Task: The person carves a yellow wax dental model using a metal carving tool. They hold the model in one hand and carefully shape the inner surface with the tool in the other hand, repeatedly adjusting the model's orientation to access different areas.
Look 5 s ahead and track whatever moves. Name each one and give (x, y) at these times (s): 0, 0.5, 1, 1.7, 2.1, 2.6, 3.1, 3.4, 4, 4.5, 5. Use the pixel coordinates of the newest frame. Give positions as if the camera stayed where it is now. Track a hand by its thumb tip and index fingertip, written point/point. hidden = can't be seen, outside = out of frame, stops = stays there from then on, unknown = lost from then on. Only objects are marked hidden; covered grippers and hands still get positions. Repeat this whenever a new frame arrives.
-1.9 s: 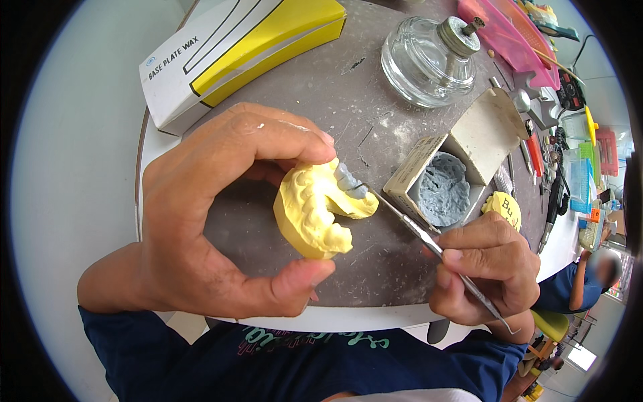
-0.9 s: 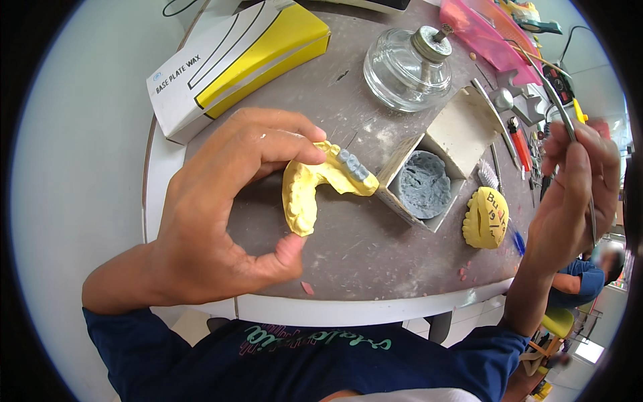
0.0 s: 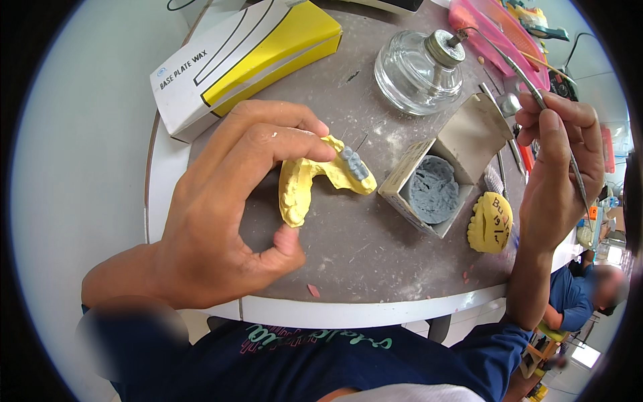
yellow dental model with gray wax teeth: (316, 169) (299, 164) (296, 163) (315, 168) (315, 172) (311, 176) (311, 176) (311, 177) (311, 182) stops
metal carving tool: (543, 106) (531, 209) (506, 229) (554, 139) (556, 131) (451, 232) (444, 233) (442, 233) (443, 233) (555, 178) (545, 103)
left hand: (265, 217)/(316, 152) (248, 232)/(283, 128) (275, 238)/(277, 123) (309, 220)/(310, 131) (305, 213)/(317, 132) (293, 220)/(320, 134) stops
right hand: (550, 115)/(538, 94) (542, 209)/(541, 193) (492, 223)/(503, 214) (563, 150)/(556, 130) (562, 150)/(557, 123) (446, 250)/(466, 231) (440, 249)/(455, 236) (439, 248)/(454, 235) (439, 249)/(454, 234) (554, 202)/(566, 178) (553, 108)/(550, 102)

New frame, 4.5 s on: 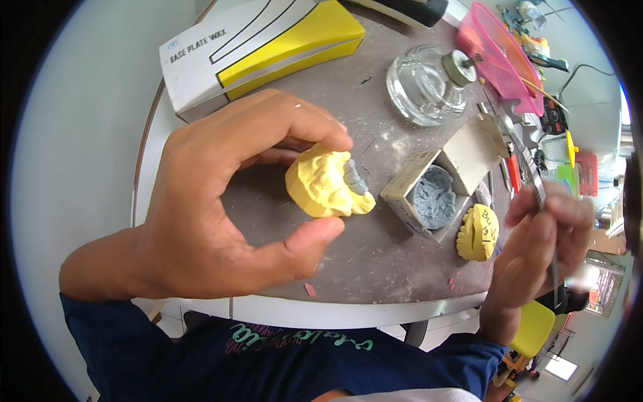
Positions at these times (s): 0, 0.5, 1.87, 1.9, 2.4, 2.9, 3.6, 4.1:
metal carving tool: (541, 196) (538, 130) (504, 247) (505, 246) (551, 150) (544, 212) (432, 248) (432, 246)
left hand: (293, 226)/(335, 142) (309, 230)/(332, 146) (301, 235)/(311, 146) (300, 235)/(311, 145) (319, 235)/(327, 144) (315, 246)/(332, 150) (318, 250)/(327, 153) unknown
right hand: (538, 217)/(551, 197) (545, 135)/(543, 130) (501, 244)/(506, 238) (503, 243)/(507, 238) (560, 154)/(552, 146) (552, 229)/(553, 213) (424, 262)/(445, 249) (424, 261)/(443, 249)

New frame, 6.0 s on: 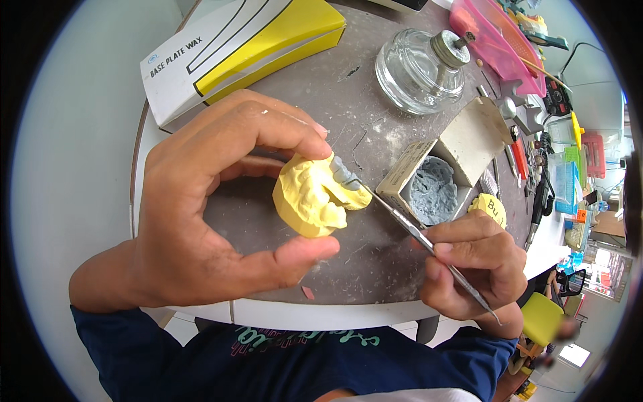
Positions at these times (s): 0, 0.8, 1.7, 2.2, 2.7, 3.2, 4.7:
yellow dental model with gray wax teeth: (315, 192) (316, 189) (327, 172) (316, 166) (316, 160) (318, 166) (302, 172)
metal carving tool: (428, 246) (432, 245) (553, 113) (544, 107) (544, 109) (538, 109) (444, 222)
left hand: (317, 253)/(317, 151) (311, 249)/(318, 148) (295, 228)/(339, 148) (265, 209)/(331, 141) (270, 210)/(335, 130) (324, 246)/(310, 119) (298, 227)/(303, 134)
right hand: (421, 256)/(441, 246) (426, 254)/(444, 245) (561, 122)/(558, 112) (551, 118)/(549, 107) (552, 116)/(548, 106) (548, 121)/(545, 111) (437, 236)/(459, 221)

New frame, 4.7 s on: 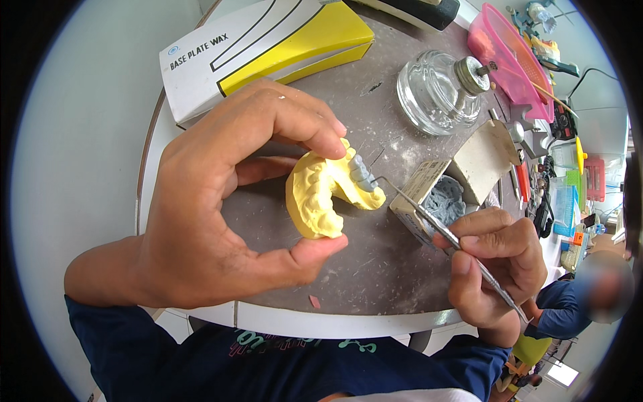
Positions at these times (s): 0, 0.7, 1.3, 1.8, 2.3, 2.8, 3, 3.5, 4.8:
yellow dental model with gray wax teeth: (327, 186) (327, 186) (329, 178) (339, 172) (342, 168) (341, 176) (336, 173) (363, 166) (335, 175)
metal carving tool: (454, 242) (453, 239) (577, 188) (564, 149) (551, 138) (553, 150) (535, 235) (511, 255) (468, 249)
left hand: (315, 240)/(333, 149) (314, 238)/(334, 151) (288, 222)/(341, 157) (297, 223)/(349, 138) (355, 235)/(336, 132) (356, 257)/(336, 141) (312, 224)/(319, 143) (326, 214)/(333, 131) (311, 205)/(334, 143)
right hand: (446, 255)/(469, 242) (444, 253)/(468, 239) (582, 217)/(585, 191) (568, 162)/(568, 142) (558, 150)/(556, 134) (561, 167)/(558, 146) (542, 244)/(544, 224) (493, 254)/(507, 249) (461, 270)/(485, 252)

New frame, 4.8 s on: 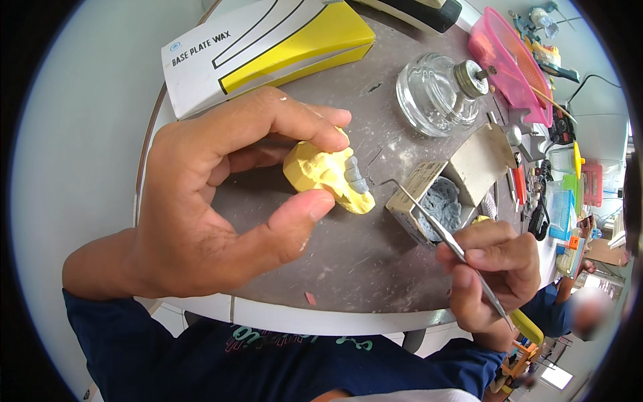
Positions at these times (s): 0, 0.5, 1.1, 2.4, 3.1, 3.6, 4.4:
yellow dental model with gray wax teeth: (327, 174) (326, 172) (326, 172) (329, 171) (327, 171) (330, 199) (329, 183)
metal carving tool: (456, 248) (446, 245) (444, 244) hidden (444, 245) (522, 227) (543, 154)
left hand: (302, 203)/(327, 142) (298, 203)/(332, 141) (299, 203)/(334, 140) (300, 203)/(334, 141) (299, 202)/(330, 137) (319, 255)/(334, 153) (303, 228)/(355, 139)
right hand: (449, 268)/(473, 252) (436, 261)/(458, 245) (436, 261)/(455, 245) unknown

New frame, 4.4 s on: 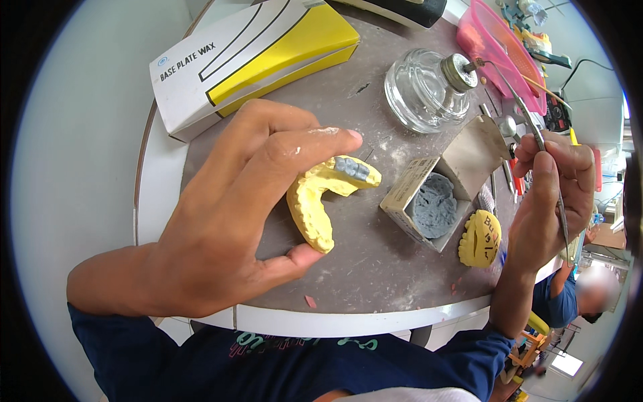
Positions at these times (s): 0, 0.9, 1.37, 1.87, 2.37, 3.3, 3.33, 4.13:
yellow dental model with gray wax teeth: (321, 186) (317, 165) stops
metal carving tool: (541, 144) (439, 242) (434, 239) stops
left hand: (299, 232)/(344, 139) (339, 246)/(306, 125) stops
right hand: (543, 153)/(546, 146) (423, 260)/(453, 250) (418, 252)/(445, 244) (419, 251)/(444, 244) (420, 251)/(444, 241) stops

